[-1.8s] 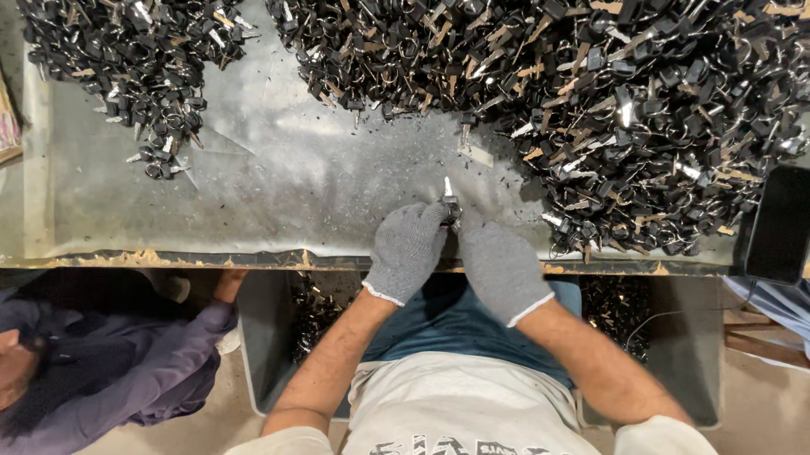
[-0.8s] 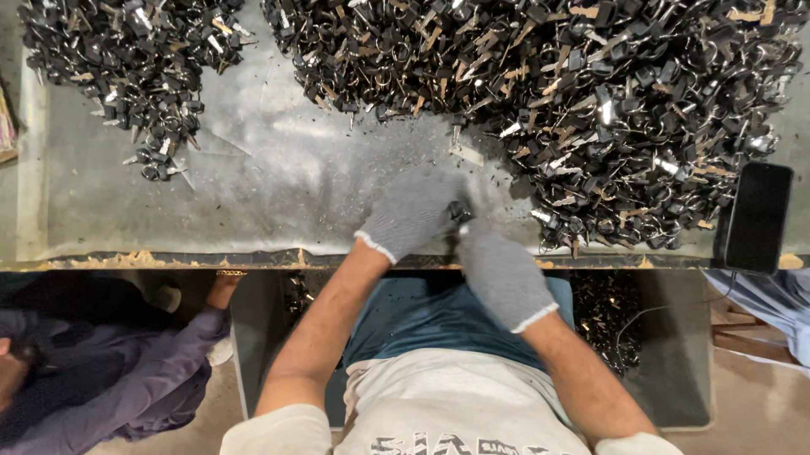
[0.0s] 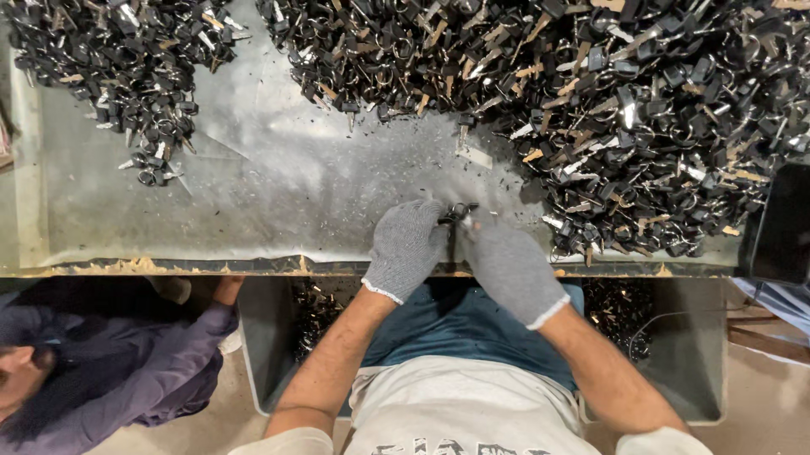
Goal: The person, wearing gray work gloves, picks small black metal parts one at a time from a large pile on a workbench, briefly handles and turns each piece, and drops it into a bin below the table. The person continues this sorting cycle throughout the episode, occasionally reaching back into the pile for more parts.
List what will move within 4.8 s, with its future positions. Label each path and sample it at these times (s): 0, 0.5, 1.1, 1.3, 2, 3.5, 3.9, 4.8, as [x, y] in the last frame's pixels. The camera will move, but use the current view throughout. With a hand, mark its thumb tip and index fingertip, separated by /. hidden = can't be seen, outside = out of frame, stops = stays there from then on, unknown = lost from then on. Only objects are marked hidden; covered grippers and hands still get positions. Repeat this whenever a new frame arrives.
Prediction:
pair of black-headed keys on a ring: [457, 212] [464, 212] [457, 211] [461, 212] [462, 223] [459, 216] [441, 202] [251, 140]
left hand: [445, 227]/[441, 213] [446, 227]/[451, 213] [444, 228]/[447, 213] [438, 227]/[444, 208] [444, 236]/[444, 217] [441, 231]/[452, 216] [425, 215]/[425, 202] [444, 218]/[448, 197]
right hand: [463, 241]/[471, 235] [475, 245]/[475, 228] [471, 235]/[480, 221] [473, 244]/[474, 231] [474, 245]/[486, 230] [463, 245]/[474, 244] [465, 235]/[479, 227] [468, 228]/[482, 219]

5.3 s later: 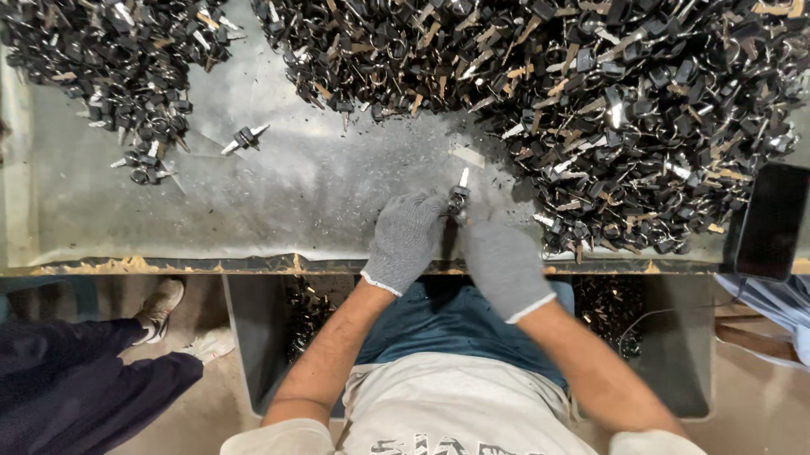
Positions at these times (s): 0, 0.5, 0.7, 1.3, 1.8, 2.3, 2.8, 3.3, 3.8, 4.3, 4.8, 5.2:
small metal trimming tool: [462, 212] [468, 209] [471, 208] [473, 206] [458, 234] [456, 227] [469, 239] [459, 221] [459, 218] [456, 233] [470, 224] [470, 228]
left hand: [440, 219]/[444, 198] [436, 221]/[448, 201] [435, 223]/[437, 192] [438, 226]/[439, 200] [435, 234]/[441, 211] [431, 224]/[433, 204] [451, 209]/[456, 183] [441, 229]/[440, 215] [438, 234]/[440, 208] [442, 238]/[443, 227] [436, 226]/[434, 219] [283, 141]/[247, 120]
right hand: [477, 231]/[495, 193] [462, 233]/[472, 226] [460, 221]/[462, 206] [464, 224]/[459, 206] [470, 248]/[477, 238] [452, 241]/[463, 232] [469, 258]/[480, 255] [465, 234]/[476, 217] [448, 242]/[460, 241] [468, 243]/[476, 232] [474, 241]/[486, 219] [467, 243]/[485, 198]

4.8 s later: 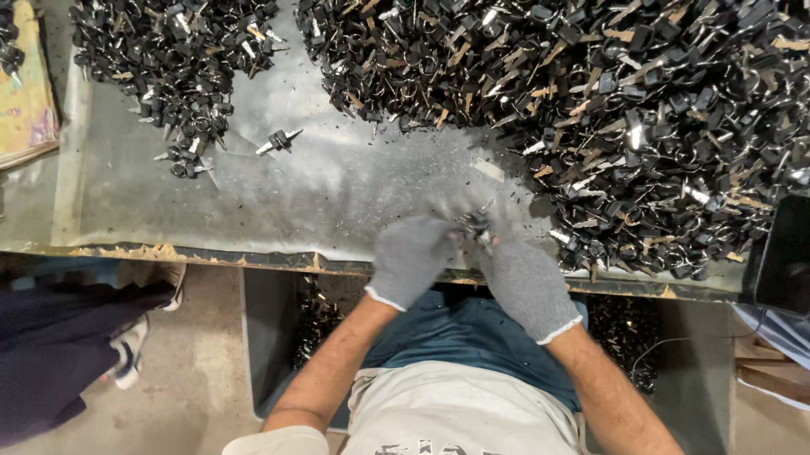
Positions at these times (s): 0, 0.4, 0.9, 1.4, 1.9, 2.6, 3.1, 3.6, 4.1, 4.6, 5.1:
pair of black-headed keys on a ring: hidden hidden hidden [487, 175] [486, 196] [492, 203] [487, 230] [474, 225] stops
small metal trimming tool: [485, 238] [485, 241] [493, 248] [499, 252] [500, 249] [485, 267] [486, 244] hidden hidden hidden hidden
left hand: [452, 237]/[450, 229] [312, 146]/[281, 124] [505, 166]/[515, 117] [485, 185]/[484, 155] [474, 193]/[484, 179] [468, 209]/[478, 176] [479, 238]/[484, 216] [457, 237]/[460, 226] [455, 240]/[466, 219] [454, 252]/[456, 237] [472, 253]/[461, 209]
right hand: [488, 255]/[501, 235] [481, 255]/[501, 213] [484, 262]/[501, 224] [487, 265]/[511, 229] [491, 263]/[510, 235] [482, 282]/[498, 270] [489, 267]/[500, 269] [490, 248]/[501, 231] [479, 252]/[486, 235] [485, 261]/[492, 253] [489, 284]/[499, 259]

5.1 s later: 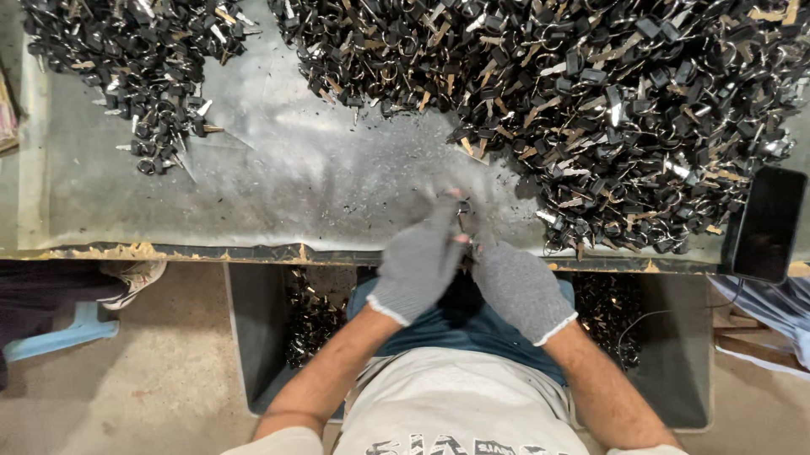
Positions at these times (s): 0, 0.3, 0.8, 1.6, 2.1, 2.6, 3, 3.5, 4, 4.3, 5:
pair of black-headed keys on a ring: [463, 209] [455, 189] [455, 199] [459, 208] [465, 204] [461, 199] [461, 202] [463, 211] [463, 209] [469, 217] [119, 190]
small metal trimming tool: hidden [474, 241] [463, 217] [462, 224] [468, 217] [458, 229] [465, 225] [463, 231] [470, 218] [471, 224] [476, 229]
left hand: [461, 237]/[447, 194] [453, 212]/[465, 190] [445, 225]/[447, 210] [446, 225]/[445, 214] [444, 226]/[450, 208] [442, 228]/[448, 201] [442, 228]/[447, 209] [449, 240]/[450, 224] [450, 231]/[447, 224] [453, 230]/[448, 225] [472, 171]/[475, 160]
right hand: [479, 267]/[487, 242] [475, 260]/[491, 240] [456, 232]/[464, 219] [482, 233]/[487, 225] [471, 237]/[488, 208] [469, 237]/[479, 225] [474, 237]/[485, 230] [459, 250]/[474, 242] [477, 238]/[483, 238] [488, 234]/[496, 227] [477, 244]/[486, 189]

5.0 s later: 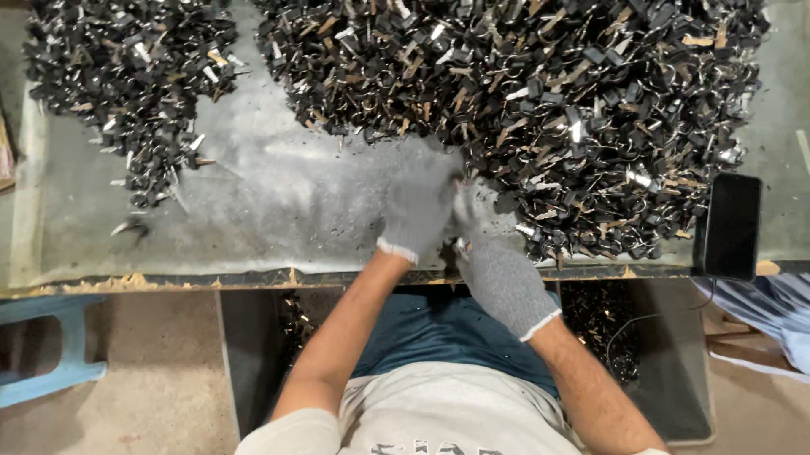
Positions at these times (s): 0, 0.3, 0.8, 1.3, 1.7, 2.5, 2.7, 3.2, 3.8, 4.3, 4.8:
pair of black-headed keys on a ring: [457, 179] [439, 231] [441, 228] [447, 218] [446, 219] [444, 217] [445, 224] [448, 219] [443, 231] [439, 222] [444, 228]
small metal trimming tool: [461, 245] [464, 241] [457, 240] [449, 239] [450, 241] [447, 230] [447, 234] [445, 241] [454, 247] [440, 246] [449, 239]
left hand: [454, 190]/[456, 179] [432, 238]/[421, 201] [436, 243]/[431, 227] [429, 243]/[433, 225] [430, 237]/[433, 220] [429, 242]/[431, 229] [432, 240]/[434, 227] [427, 241]/[438, 226] [429, 244]/[428, 229] [423, 245]/[434, 235] [432, 251]/[433, 233]
right hand: [463, 259]/[468, 206] [459, 256]/[478, 198] [466, 257]/[481, 253] [459, 251]/[470, 207] [473, 252]/[465, 213] [447, 248]/[456, 213] [465, 247]/[469, 237] [457, 256]/[467, 244] [461, 267]/[465, 249] [447, 266]/[452, 249] [462, 253]/[473, 241]

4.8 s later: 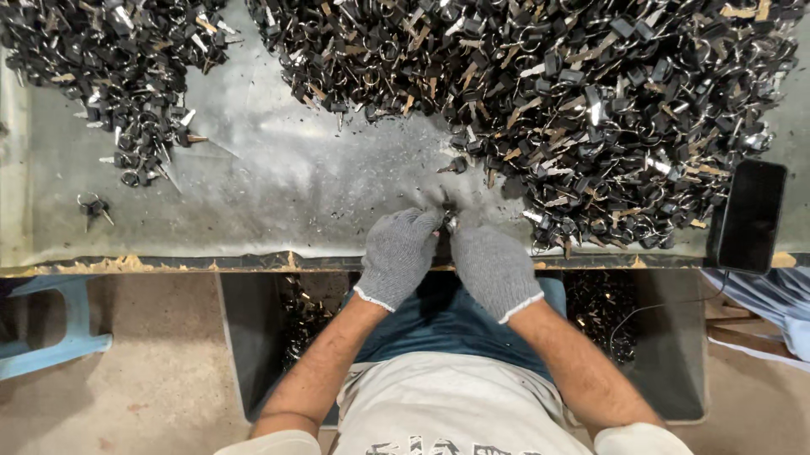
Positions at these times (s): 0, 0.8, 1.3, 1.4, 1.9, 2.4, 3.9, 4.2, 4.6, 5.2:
pair of black-headed keys on a ring: [448, 212] [453, 210] [441, 204] [445, 214] [451, 214] [157, 186] stops
pair of black-headed keys on a ring: [458, 164] [458, 164] [458, 164] [458, 164] [458, 164] [458, 164] [453, 198] [448, 206] [451, 204] [452, 199]
left hand: [434, 236]/[436, 217] [429, 227]/[430, 206] [433, 229]/[430, 217] [434, 229]/[427, 218] [438, 238]/[436, 229] [456, 180]/[445, 162] [438, 218]/[442, 197] [440, 223]/[438, 212] [437, 226]/[439, 202] [430, 225]/[440, 205]
right hand: [465, 238]/[477, 226] [462, 238]/[478, 233] [463, 233]/[485, 191] [461, 240]/[473, 207] [463, 239]/[477, 198] [456, 235]/[469, 175] [468, 232]/[477, 214] [463, 228]/[472, 226] [468, 234]/[477, 215] [452, 242]/[465, 227]

